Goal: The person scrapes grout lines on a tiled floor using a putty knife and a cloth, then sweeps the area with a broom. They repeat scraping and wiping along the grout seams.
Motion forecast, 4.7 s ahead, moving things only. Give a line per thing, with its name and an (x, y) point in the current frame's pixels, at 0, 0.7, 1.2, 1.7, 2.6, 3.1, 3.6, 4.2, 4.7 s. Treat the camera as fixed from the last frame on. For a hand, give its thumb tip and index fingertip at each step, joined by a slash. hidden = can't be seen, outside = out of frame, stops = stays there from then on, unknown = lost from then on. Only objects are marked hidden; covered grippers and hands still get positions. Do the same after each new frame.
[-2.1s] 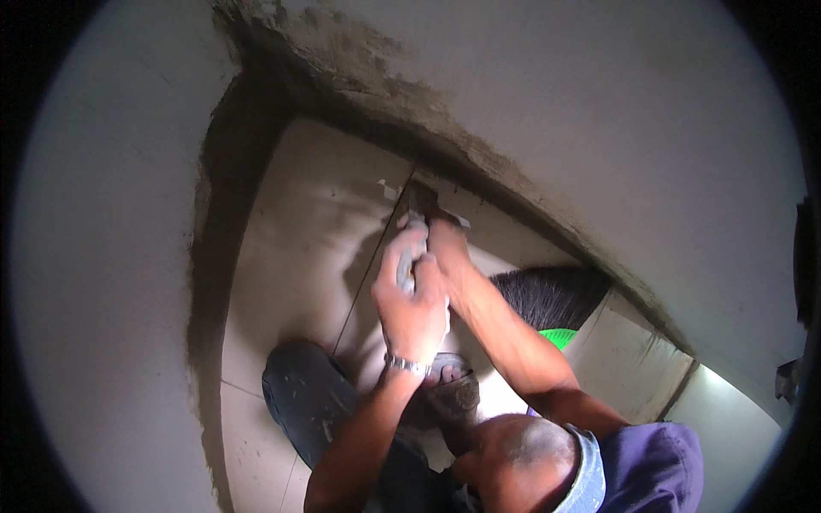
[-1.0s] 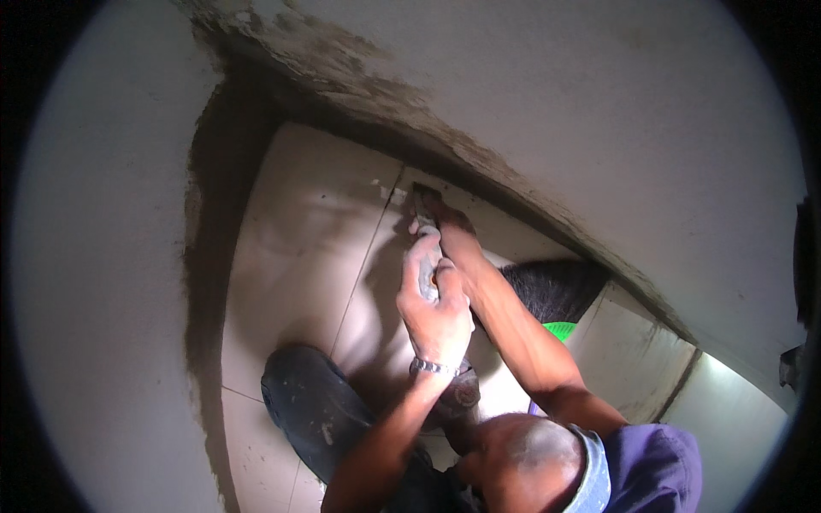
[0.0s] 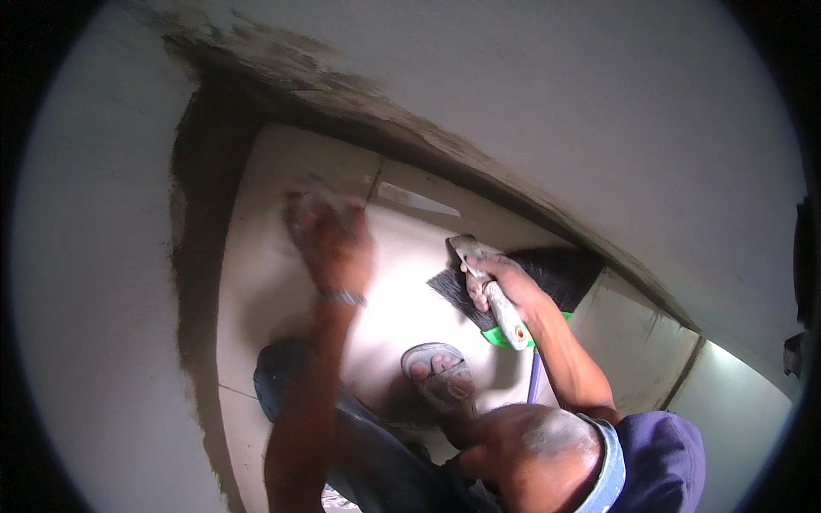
metal putty knife with grey handle: (490, 290) (551, 327) (430, 222) (411, 209) (438, 253) (395, 245) (367, 319) (328, 375) (315, 345)
green broom with purple handle: (503, 337) (519, 374) (501, 374) stops
left hand: (359, 209)/(330, 188) (495, 279)/(500, 257) (323, 235)/(307, 191) (332, 247)/(311, 193) (352, 253)/(335, 214) (314, 328)/(285, 304) (389, 383)/(366, 361) (327, 382)/(293, 378) (264, 387)/(238, 399)
right hand: (471, 261)/(466, 270) (549, 322)/(535, 305) (456, 244)/(444, 229) (443, 234)/(421, 219) (444, 269)/(430, 238) (405, 257)/(385, 236) (381, 330)/(358, 313) (338, 377)/(321, 370) (310, 346)/(283, 332)

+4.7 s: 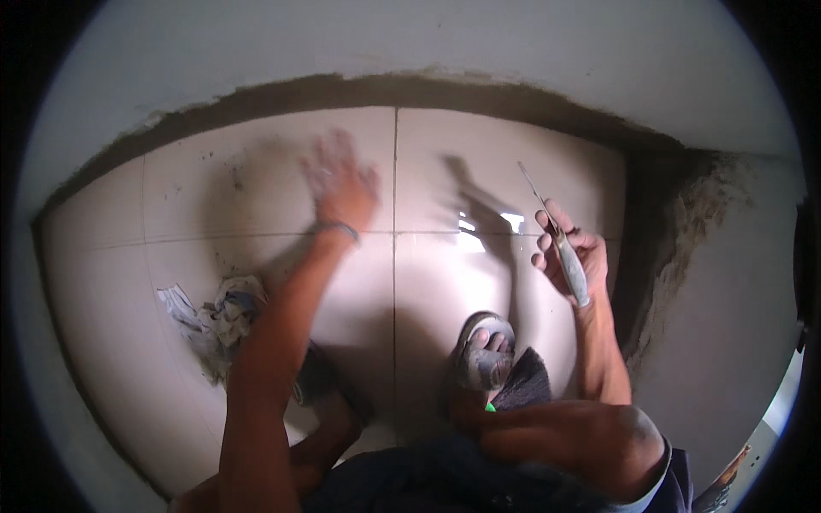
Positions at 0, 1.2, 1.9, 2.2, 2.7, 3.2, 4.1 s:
metal putty knife with grey handle: (558, 237) (457, 122) (448, 188) (454, 236) (417, 314) (404, 306) (392, 299)
left hand: (371, 169)/(347, 134) (333, 178)/(301, 152) (363, 195)/(345, 158) (373, 210)/(362, 170) (375, 227)/(370, 188) unknown
right hand: (572, 235)/(544, 202) (427, 112)/(423, 115) (416, 188)/(416, 185) (422, 233)/(422, 228) (424, 304)/(406, 274) (413, 291)/(398, 259) (404, 283)/(393, 247)

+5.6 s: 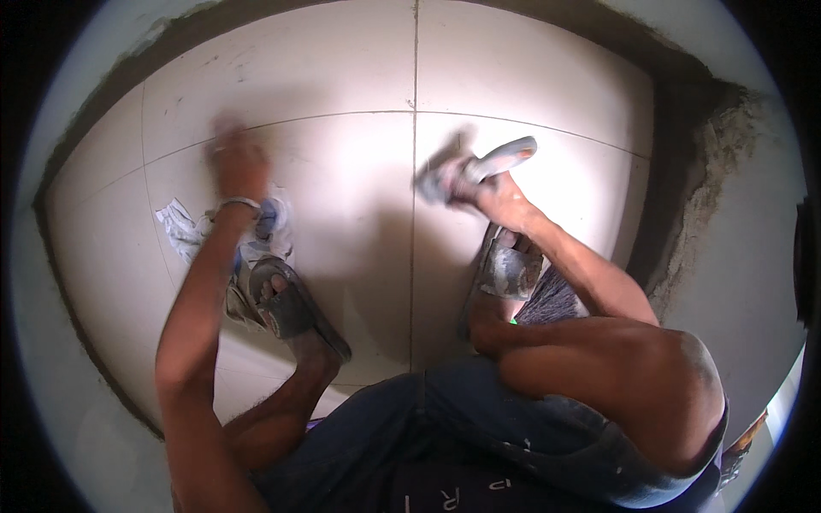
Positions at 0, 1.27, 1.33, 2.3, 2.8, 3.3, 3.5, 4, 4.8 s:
metal putty knife with grey handle: (477, 168) (432, 169) (482, 107) (346, 63) (380, 24) (335, 43) (253, 79) (170, 411) (71, 434)
green broom with purple handle: (544, 305) (544, 305) (544, 305) (544, 305) (544, 305) (544, 305) (544, 305) (544, 305) (510, 349)
crumpled white and blue cloth: (250, 246) (250, 246) (250, 246) (250, 246) (250, 246) (239, 295) (244, 285) (206, 460) (124, 431)
left hand: (252, 147)/(238, 116) (270, 211)/(279, 171) (254, 252)/(263, 219) (155, 208)/(142, 205) (291, 135)/(278, 100) (235, 269)/(204, 262) (256, 289)/(235, 284) (185, 440)/(172, 400) (83, 419)/(98, 419)
right hand: (449, 177)/(449, 176) (443, 174)/(436, 164) (456, 135)/(455, 131) (324, 85)/(338, 83) (354, 30)/(367, 29) (309, 53)/(322, 54) (226, 111)/(247, 108) (219, 423)/(211, 397) (429, 397)/(430, 397)

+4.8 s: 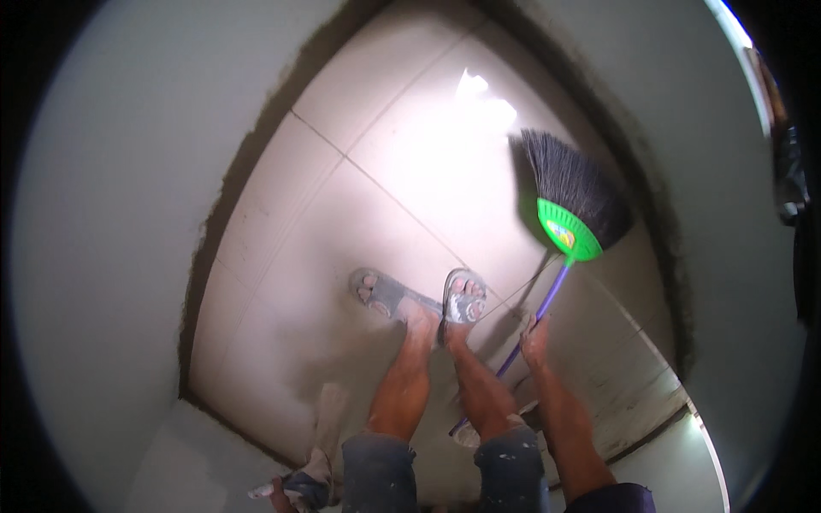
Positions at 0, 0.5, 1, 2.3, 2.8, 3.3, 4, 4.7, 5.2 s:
metal putty knife with grey handle: (266, 491) (271, 498) (214, 455) (250, 438) (285, 474) (282, 500) (279, 477) (297, 455) (286, 452)
green broom with purple handle: (568, 232) (563, 192) (492, 122) (640, 307) (473, 73) (665, 330) (338, 206) (465, 146) (409, 278)
crumpled white and blue cloth: (314, 472) (300, 507) (262, 469) (308, 463) (362, 489) (342, 501) (317, 479) (322, 470) (318, 451)
left hand: (275, 474)/(290, 472) (287, 481)/(301, 476) (229, 445)/(252, 446) (271, 432)/(271, 427) (307, 465)/(299, 459) (306, 486)/(295, 476) (295, 471)/(295, 466) (306, 449)/(307, 447) (297, 447)/(299, 443)
right hand: (533, 315)/(536, 316) (539, 308)/(541, 303) (565, 278)/(571, 268) (674, 429)/(676, 404) (615, 204)/(595, 172) (661, 439)/(668, 418) (398, 351)/(405, 317) (496, 310)/(493, 316) (486, 477)/(496, 447)

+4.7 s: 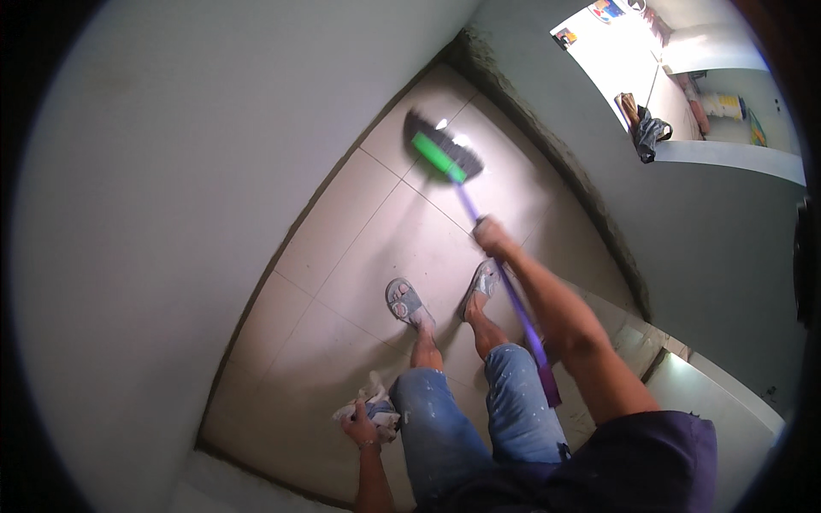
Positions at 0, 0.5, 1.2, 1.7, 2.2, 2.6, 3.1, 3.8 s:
metal putty knife with grey handle: (349, 412) (336, 415) (390, 420) (386, 409) (345, 423) (346, 399) (347, 308) (394, 214)
green broom with purple handle: (440, 158) (431, 221) (458, 298) (477, 211) (383, 299) (489, 199) (509, 203) (519, 211)
crumpled white and blue cloth: (378, 409) (370, 392) (436, 385) (419, 400) (372, 408) (374, 406) (375, 314) (417, 262)
left hand: (357, 400)/(355, 403) (347, 404)/(346, 404) (400, 407)/(391, 405) (398, 400)/(392, 398) (352, 416)/(351, 413) (356, 390)/(348, 390) (358, 306)/(341, 308) (400, 212)/(388, 209)
right hand: (477, 233)/(476, 238) (508, 324)/(505, 307) (526, 376)/(519, 366) (501, 285)/(501, 278) (462, 383)/(461, 371) (526, 325)/(535, 307) (570, 318)/(572, 315) (560, 333)/(562, 338)

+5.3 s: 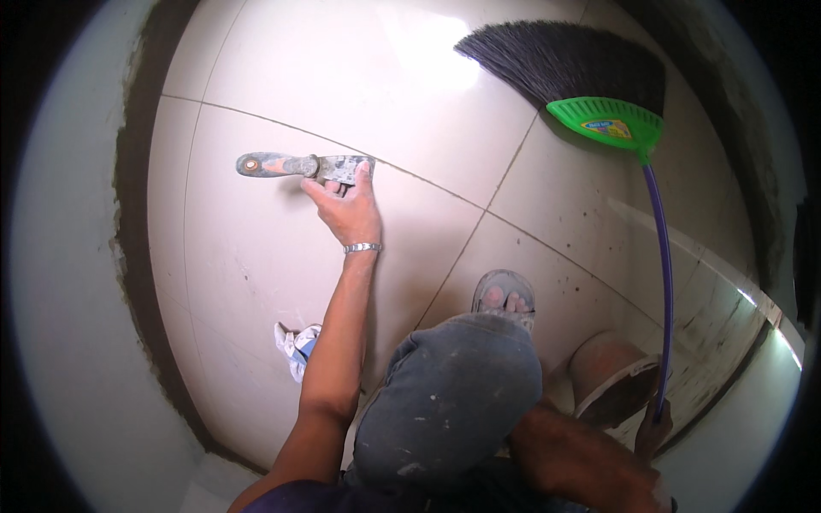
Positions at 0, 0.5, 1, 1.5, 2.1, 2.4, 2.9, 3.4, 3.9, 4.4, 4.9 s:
metal putty knife with grey handle: (305, 167) (309, 166) (313, 170) (325, 178) (371, 187) (384, 194) (313, 171) (305, 173) (320, 171) (596, 297) (659, 280)
green broom with purple handle: (607, 126) (603, 123) (602, 125) (603, 121) (600, 119) (598, 118) (598, 116) (596, 113) (595, 113) (610, 119) (627, 142)
left hand: (367, 164)/(314, 172) (371, 165)/(315, 171) (367, 170)/(320, 176) (387, 171)/(336, 175) (431, 193)/(385, 191) (445, 202)/(394, 193) (369, 170)/(332, 171) (362, 166)/(332, 171) (373, 176)/(342, 175) (552, 298)/(560, 281) (591, 122)/(557, 71)
right hand: (656, 400)/(654, 406) (654, 399)/(653, 400) (653, 398)/(654, 399) (651, 399)/(652, 399) (649, 400)/(651, 398) (650, 399)/(652, 397) (652, 394)/(654, 393) (652, 394)/(655, 391) (652, 395)/(655, 391) (589, 306)/(599, 269) (649, 261)/(631, 267)

